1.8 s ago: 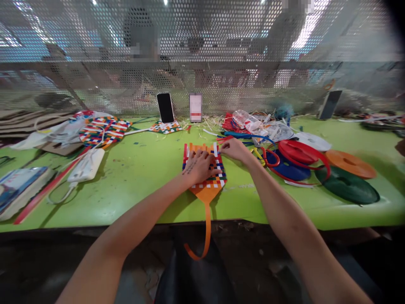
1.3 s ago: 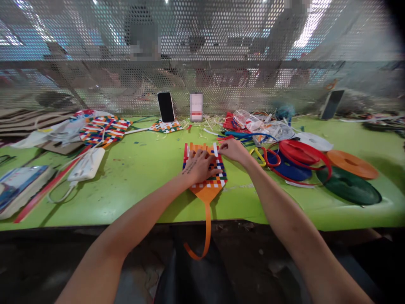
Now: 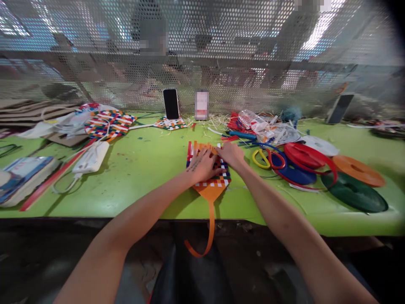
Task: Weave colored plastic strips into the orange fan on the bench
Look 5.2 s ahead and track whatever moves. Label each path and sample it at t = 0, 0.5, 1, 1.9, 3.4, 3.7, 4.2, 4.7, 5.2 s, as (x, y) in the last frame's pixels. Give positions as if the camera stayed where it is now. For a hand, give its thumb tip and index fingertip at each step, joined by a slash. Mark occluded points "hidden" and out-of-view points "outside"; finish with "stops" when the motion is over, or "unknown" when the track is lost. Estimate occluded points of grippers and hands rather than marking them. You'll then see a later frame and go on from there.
right hand: (216, 147)/(222, 150) (217, 147)/(223, 149) (220, 148)/(220, 151) (222, 151)/(221, 151) (220, 154)/(216, 154) (220, 155)/(215, 154) (220, 156)/(215, 156) stops

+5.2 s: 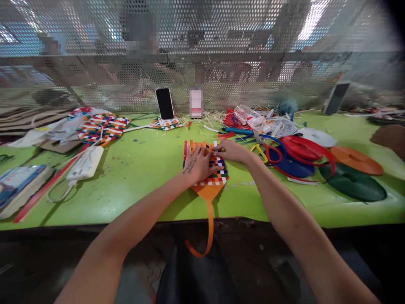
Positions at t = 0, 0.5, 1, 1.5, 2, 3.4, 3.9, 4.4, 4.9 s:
right hand: (215, 153)/(211, 154) (216, 153)/(211, 152) (217, 154)/(212, 152) (217, 153)/(213, 152) (208, 152)/(206, 150) (215, 148)/(208, 149) (215, 149)/(207, 151) (212, 149)/(205, 148) (212, 148)/(205, 147)

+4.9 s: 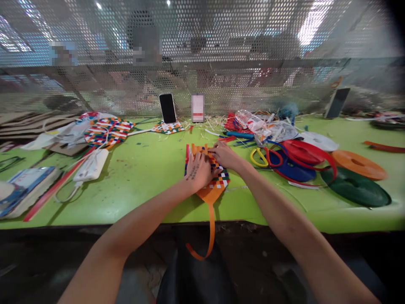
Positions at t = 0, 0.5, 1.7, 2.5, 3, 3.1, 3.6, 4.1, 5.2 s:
long blue plastic strip: (263, 144) (263, 144) (265, 147) (272, 139) (271, 136) (270, 142) (249, 149) (244, 146) (244, 145)
left hand: (222, 167)/(209, 161) (221, 167)/(209, 160) (221, 167)/(210, 160) (221, 167)/(211, 160) (221, 168)/(209, 161) (221, 168)/(209, 160) (202, 161)/(206, 157) (202, 160)/(198, 149) (193, 156)/(197, 154)
right hand: (213, 153)/(207, 152) (213, 153)/(206, 152) (230, 161)/(232, 159) (234, 144)/(231, 145) (232, 144)/(229, 146) (229, 141)/(226, 141) (206, 150)/(203, 151) stops

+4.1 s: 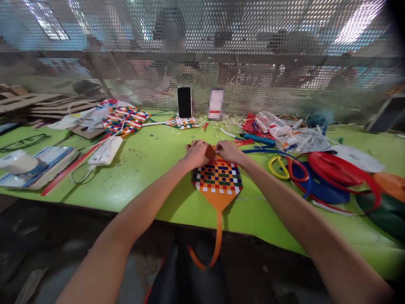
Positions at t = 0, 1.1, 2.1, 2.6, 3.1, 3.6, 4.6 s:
long blue plastic strip: (263, 151) (264, 151) (264, 149) (237, 151) (242, 153) (251, 156) (235, 154)
left hand: (214, 160)/(211, 148) (205, 155)/(209, 153) (208, 154)/(211, 149) (210, 154)/(211, 155) (210, 154)/(211, 154) (216, 156)/(210, 154) (216, 157)/(210, 148)
right hand: (217, 152)/(216, 152) (221, 150)/(219, 151) (217, 152)/(218, 151) (239, 150)/(237, 146) (246, 153)/(246, 153) (240, 155)/(240, 154) (227, 147)/(221, 147)

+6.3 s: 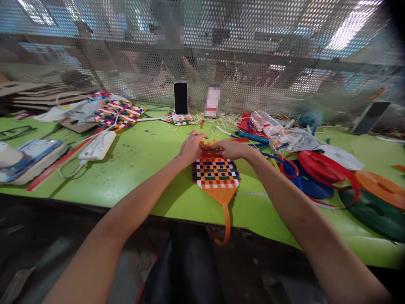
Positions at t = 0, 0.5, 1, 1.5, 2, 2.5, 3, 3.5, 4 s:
long blue plastic strip: (261, 152) (230, 151) (231, 151) (231, 151) (231, 152) (231, 152) (241, 153) (249, 152) (245, 151)
left hand: (201, 147)/(207, 141) (197, 150)/(204, 141) (197, 148)/(204, 140) (199, 149)/(205, 144) (199, 150)/(202, 146) (199, 150)/(202, 150) (199, 148)/(200, 150) (197, 151)/(200, 151) (195, 153)/(198, 150)
right hand: (220, 155)/(209, 153) (234, 152)/(231, 151) (233, 150)/(231, 152) (233, 152)/(229, 152) (233, 150)/(229, 153) (232, 152)/(232, 152) (231, 151)/(233, 149) (208, 150)/(202, 151) (207, 154)/(199, 152)

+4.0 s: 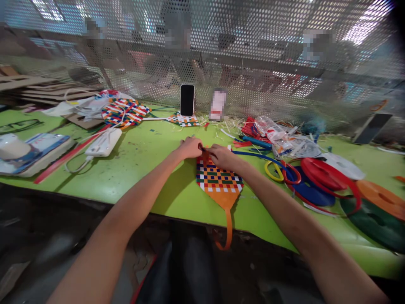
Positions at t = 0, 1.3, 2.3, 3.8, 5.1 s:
long blue plastic strip: (249, 154) (248, 152) (248, 152) (237, 153) (243, 157)
left hand: (199, 153)/(202, 150) (201, 144)/(205, 149) (198, 151)/(199, 149) (191, 152)/(196, 151) (189, 150)/(189, 151)
right hand: (211, 155)/(203, 152) (213, 158)/(209, 157) (209, 155)/(202, 153) (227, 163)/(226, 143) (255, 158)/(254, 160)

